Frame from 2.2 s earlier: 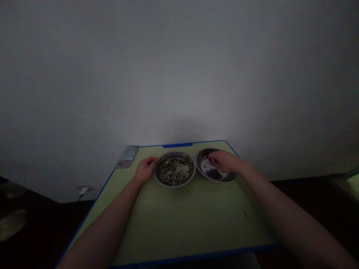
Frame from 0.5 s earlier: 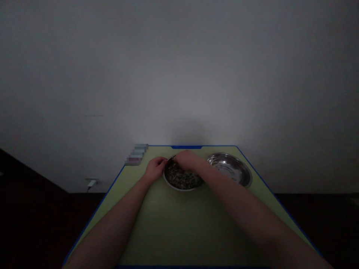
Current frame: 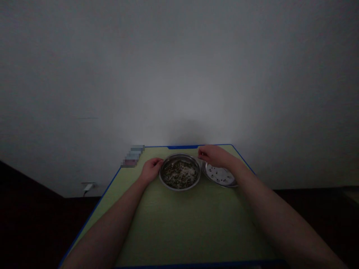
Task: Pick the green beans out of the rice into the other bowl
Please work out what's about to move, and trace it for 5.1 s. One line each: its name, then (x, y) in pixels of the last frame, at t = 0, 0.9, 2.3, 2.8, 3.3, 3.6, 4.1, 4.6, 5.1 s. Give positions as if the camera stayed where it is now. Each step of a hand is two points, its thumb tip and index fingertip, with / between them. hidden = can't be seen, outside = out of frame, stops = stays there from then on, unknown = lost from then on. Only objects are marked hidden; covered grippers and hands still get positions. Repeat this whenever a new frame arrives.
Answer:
small green bean: (199, 156) (217, 170) hidden hidden hidden hidden hidden hidden hidden
small green bean: hidden hidden hidden hidden hidden (171, 159) (209, 158) (216, 168) hidden
right hand: (199, 157)/(201, 157) (217, 170)/(218, 171) (175, 164)/(175, 165) (173, 165)/(172, 166) (175, 167)/(173, 166) (177, 165)/(176, 163) (210, 159)/(212, 162) (218, 169)/(215, 169) (195, 163)/(193, 164)

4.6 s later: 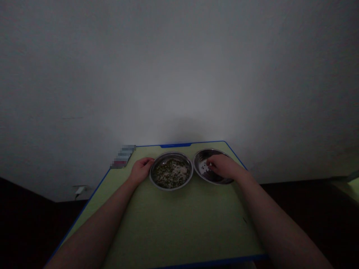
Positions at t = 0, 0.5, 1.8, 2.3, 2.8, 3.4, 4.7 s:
small green bean: hidden hidden (164, 160) (177, 158) (207, 162) hidden hidden
right hand: (210, 166)/(208, 166) (187, 162)/(186, 162) (167, 164)/(166, 163) (180, 160)/(179, 159) (208, 164)/(208, 164) (213, 169)/(213, 169) (164, 163)/(165, 162)

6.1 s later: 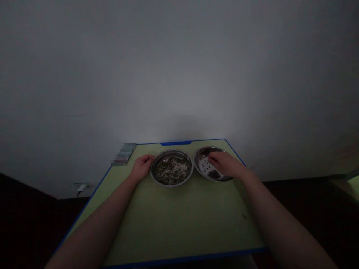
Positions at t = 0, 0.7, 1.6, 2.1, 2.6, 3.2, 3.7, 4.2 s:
small green bean: hidden hidden hidden hidden (167, 153) (196, 157) (207, 161) hidden
right hand: (209, 159)/(211, 163) (213, 164)/(211, 165) (167, 160)/(167, 160) (167, 162)/(167, 161) (168, 155)/(168, 156) (198, 159)/(196, 159) (210, 162)/(207, 162) (209, 162)/(207, 161)

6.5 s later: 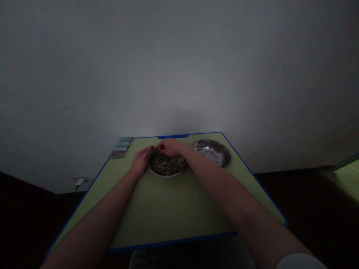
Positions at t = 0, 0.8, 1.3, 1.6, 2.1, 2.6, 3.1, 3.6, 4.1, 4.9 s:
small green bean: (160, 149) (202, 145) (207, 152) hidden hidden hidden hidden hidden hidden hidden
small green bean: hidden hidden hidden hidden hidden hidden hidden (201, 144) (210, 151) hidden
right hand: (162, 151)/(160, 152) (201, 146)/(203, 150) (208, 153)/(209, 156) (210, 152)/(210, 153) (175, 153)/(173, 153) (162, 153)/(163, 152) (162, 152)/(163, 151) (201, 145)/(201, 149) (210, 151)/(210, 153) (212, 151)/(212, 152)

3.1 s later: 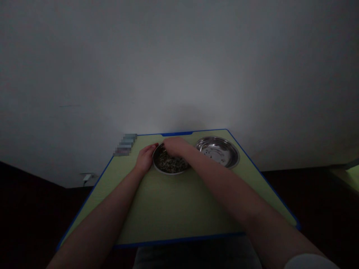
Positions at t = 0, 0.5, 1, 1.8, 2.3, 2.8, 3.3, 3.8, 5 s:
small green bean: hidden (206, 141) (215, 149) hidden hidden hidden hidden hidden hidden
small green bean: hidden hidden hidden hidden hidden hidden hidden (168, 142) (217, 149)
right hand: (166, 149)/(167, 148) (206, 142)/(206, 146) (215, 149)/(215, 151) (218, 149)/(217, 149) (181, 147)/(180, 147) (164, 149)/(165, 149) (166, 155)/(164, 152) (170, 144)/(170, 144) (219, 151)/(217, 150)

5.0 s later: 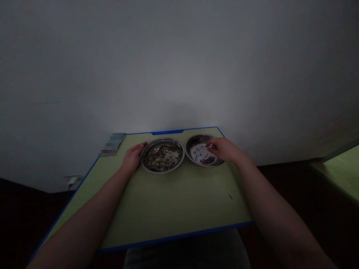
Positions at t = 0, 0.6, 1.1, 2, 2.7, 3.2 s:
small green bean: hidden hidden hidden (188, 135) (207, 146) hidden
right hand: (209, 149)/(206, 148) (179, 143)/(177, 142) (158, 144)/(159, 145) (188, 134)/(190, 139) (207, 147)/(207, 148) (207, 147)/(207, 146)

